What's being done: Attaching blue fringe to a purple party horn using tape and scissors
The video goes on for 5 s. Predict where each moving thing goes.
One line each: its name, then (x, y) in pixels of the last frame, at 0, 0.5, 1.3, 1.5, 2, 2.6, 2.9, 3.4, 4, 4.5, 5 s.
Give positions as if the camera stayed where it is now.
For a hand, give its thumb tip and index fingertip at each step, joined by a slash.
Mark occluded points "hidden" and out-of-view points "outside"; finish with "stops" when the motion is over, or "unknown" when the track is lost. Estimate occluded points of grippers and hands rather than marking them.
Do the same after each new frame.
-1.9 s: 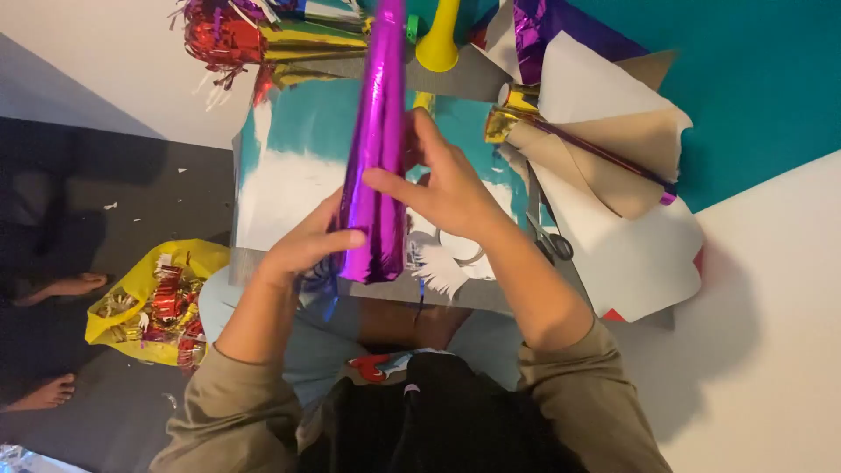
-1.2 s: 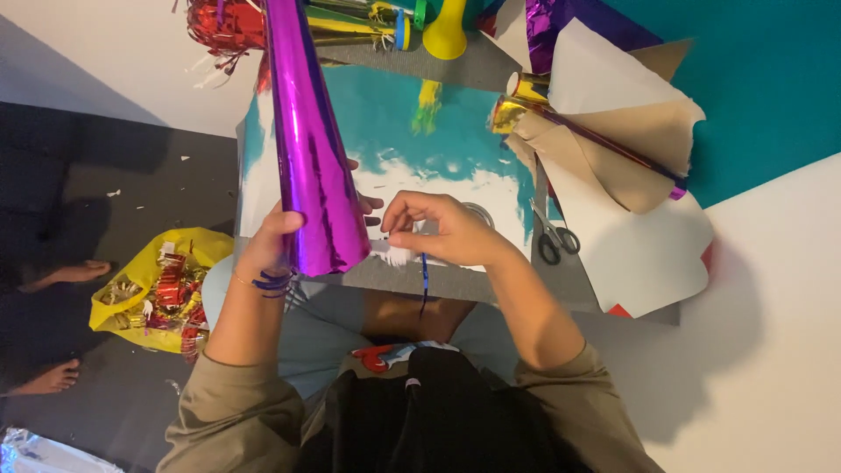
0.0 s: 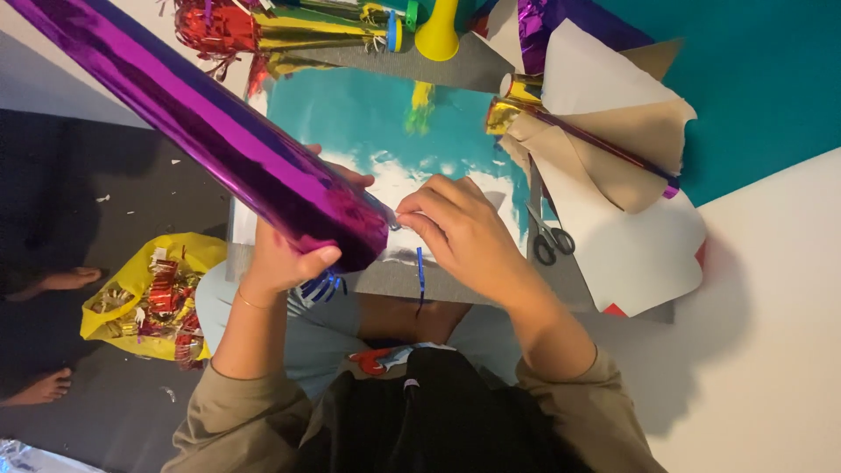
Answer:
purple foil party horn: (204, 131) (194, 145) (192, 189) (198, 186) (215, 129) (222, 114) (226, 126) (247, 133) (294, 141) (298, 148) (302, 145)
blue foil fringe: (386, 217) (393, 200) (379, 227) (383, 230) (401, 209) (413, 217) (420, 210) (417, 218) (405, 270) (392, 280) (400, 273)
left hand: (341, 257)/(314, 153) (352, 258)/(320, 160) (376, 254)/(318, 161) (379, 241)/(307, 155) (366, 219)/(296, 167) (368, 214)/(276, 165) (370, 212)/(291, 164) (362, 212)/(305, 169) (387, 255)/(333, 174) (368, 251)/(336, 183) (368, 255)/(355, 177)
right hand: (399, 217)/(401, 219) (416, 192)/(414, 193) (404, 209)/(395, 207) (399, 218)/(386, 203) (396, 215)/(378, 214) (400, 232)/(391, 233) (398, 238)/(388, 227) (392, 234)/(398, 220) (393, 277)/(436, 184) (413, 237)/(425, 211) (431, 218)/(432, 218)

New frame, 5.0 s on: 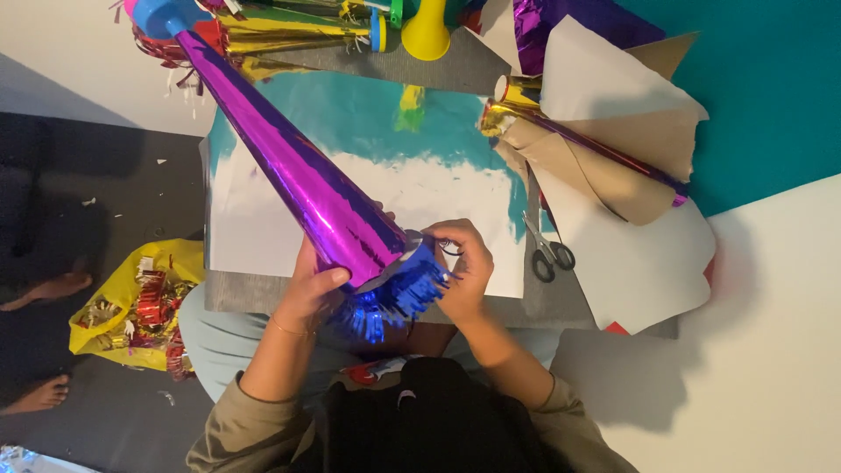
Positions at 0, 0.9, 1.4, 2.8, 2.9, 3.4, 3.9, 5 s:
purple foil party horn: (289, 164) (280, 161) (303, 144) (342, 149) (341, 144) (342, 154) (353, 164) (364, 204)
blue foil fringe: (398, 292) (414, 300) (413, 279) (373, 277) (373, 270) (375, 255) (396, 251) (396, 251)
roll of clear tape: (448, 250) (448, 250) (448, 250) (448, 250) (448, 250) (448, 250) (453, 249) (450, 348)
left hand: (363, 279)/(347, 192) (390, 294)/(348, 207) (381, 249)/(336, 183) (373, 181)/(354, 166) (372, 180)/(350, 171) (348, 160)/(335, 162) (345, 178)/(324, 163) (439, 342)/(440, 312)
right hand: (428, 233)/(429, 234) (420, 271)/(425, 236) (407, 276)/(433, 212) (408, 239)/(396, 219) (401, 234)/(396, 215) (388, 227)/(394, 206) (448, 282)/(454, 260) (477, 322)/(486, 265)

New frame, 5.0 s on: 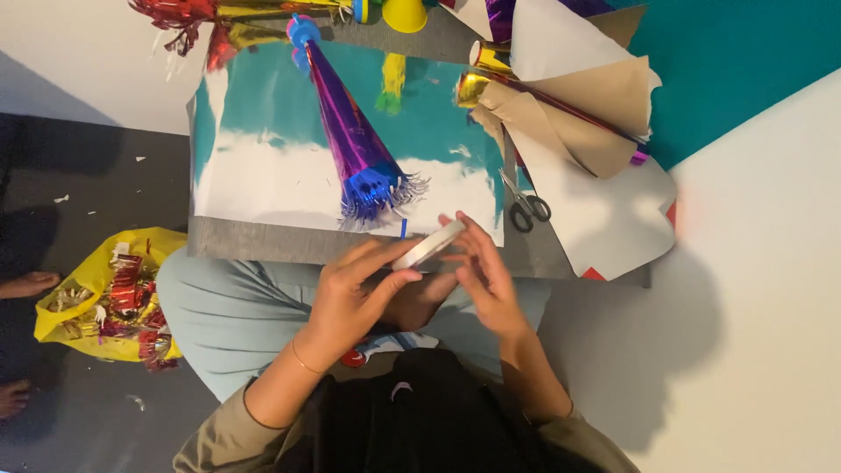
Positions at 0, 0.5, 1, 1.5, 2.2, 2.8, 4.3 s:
roll of clear tape: (430, 246) (422, 262) (451, 285) (447, 301) (418, 274) (406, 271) (407, 269)
left hand: (417, 276)/(418, 246) (417, 286)/(416, 260) (418, 309)/(438, 296) (425, 325)/(450, 291) (428, 312)/(433, 283) (429, 308)/(432, 295) (419, 307)/(439, 272)
right hand: (454, 267)/(460, 214) (431, 289)/(400, 271) (468, 242)/(474, 237) (471, 263)/(457, 254) (456, 277)/(439, 273) (446, 280)/(445, 280) (454, 280)/(460, 277)

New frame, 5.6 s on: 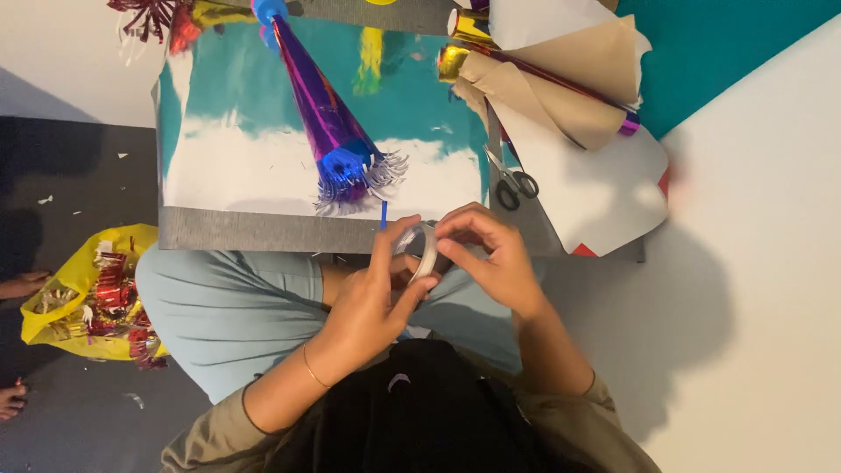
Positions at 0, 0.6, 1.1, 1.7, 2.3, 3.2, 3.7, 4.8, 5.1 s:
purple foil party horn: (317, 99) (317, 99) (317, 99) (317, 99) (317, 99) (317, 99) (317, 99) (278, 109) (279, 105)
blue foil fringe: (353, 176) (353, 176) (353, 176) (353, 176) (353, 176) (353, 176) (353, 176) (326, 193) (325, 192)
roll of clear tape: (417, 255) (455, 252) (445, 215) (456, 217) (458, 216) (428, 190) stops
black-handled scissors: (506, 175) (506, 175) (522, 204) (516, 220) (516, 216) (485, 197) hidden (504, 201) (504, 201)
left hand: (430, 284)/(411, 220) (471, 264)/(481, 223) (463, 215)/(471, 166) (463, 224)/(484, 184) (464, 220)/(487, 178) (433, 245)/(444, 188) (398, 262)/(414, 204) (309, 187)/(313, 179) (307, 189)/(304, 185)
right hand: (437, 246)/(436, 235) (532, 177)/(520, 165) (524, 208)/(527, 181) (535, 234)/(520, 206) (536, 222)/(519, 203) (485, 190)/(483, 177) (422, 208)/(426, 206) (331, 166)/(314, 126) (328, 173)/(312, 125)

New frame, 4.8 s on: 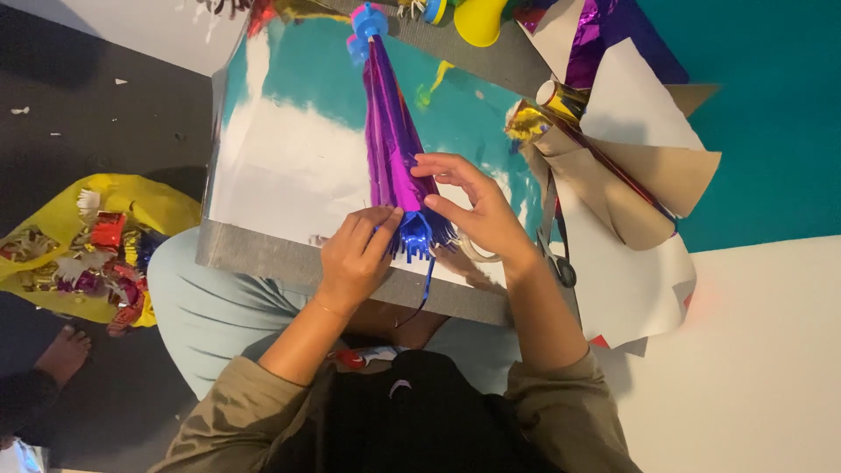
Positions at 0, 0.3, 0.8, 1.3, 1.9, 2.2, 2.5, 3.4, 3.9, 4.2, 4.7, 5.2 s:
purple foil party horn: (392, 138) (396, 135) (395, 136) (396, 135) (403, 125) (421, 45) outside outside outside (548, 32) (546, 51) (559, 65)
blue foil fringe: (418, 233) (419, 233) (417, 232) (427, 232) (416, 217) (456, 211) (755, 25) outside outside outside outside outside
left hand: (396, 217)/(403, 212) (394, 219)/(394, 217) (393, 224)/(393, 212) (406, 232)/(420, 217) (383, 147)/(366, 132) (454, 123)/(452, 66) (542, 8)/outside (652, 74)/outside (661, 80)/outside (662, 102)/outside (656, 112)/outside (682, 117)/outside
right hand: (423, 202)/(418, 159) (418, 208)/(417, 158) (420, 207)/(424, 152) (429, 196)/(425, 153) (401, 146)/(440, 85) (439, 144)/(528, 10) (826, 91)/outside (765, 96)/outside (763, 102)/outside (768, 100)/outside (752, 91)/outside (775, 98)/outside

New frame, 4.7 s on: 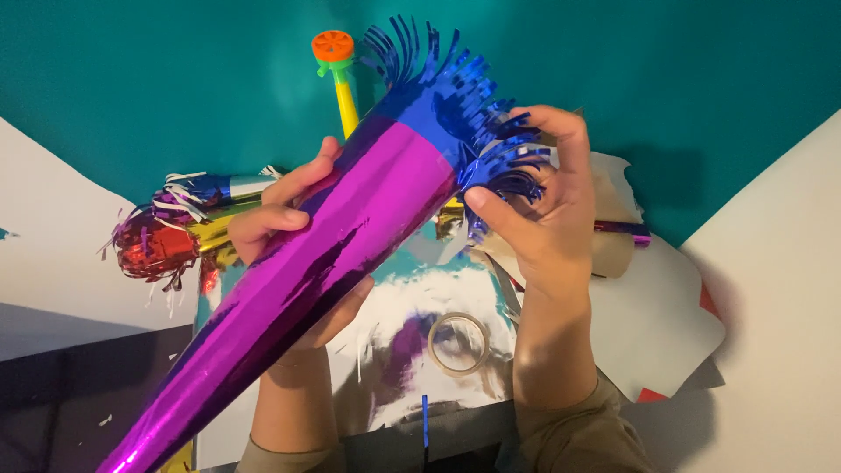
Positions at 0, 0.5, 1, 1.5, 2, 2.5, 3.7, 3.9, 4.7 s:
purple foil party horn: (305, 269) (315, 275) (328, 278) (333, 282) (345, 279) (326, 278) (322, 286) (276, 266) (235, 227)
blue foil fringe: (460, 116) (459, 108) (462, 104) (472, 108) (471, 108) (467, 114) (489, 130) (492, 126) (417, 141)
small piece of clear tape: hidden hidden hidden hidden hidden hidden (568, 79) (549, 73) (466, 81)
left hand: (380, 279)/(303, 222) (387, 281)/(310, 230) (409, 254)/(332, 231) (414, 251)/(344, 238) (413, 256)/(353, 242) (402, 253)/(321, 232) (408, 270)/(323, 242) (375, 290)/(298, 189) (396, 213)/(272, 154)
right hand: (471, 201)/(532, 118) (478, 205)/(528, 108) (501, 181)/(559, 78) (496, 180)/(559, 88) (492, 175)/(565, 82) (492, 200)/(560, 82) (484, 216)/(585, 85) (469, 216)/(566, 73) (400, 220)/(484, 87)

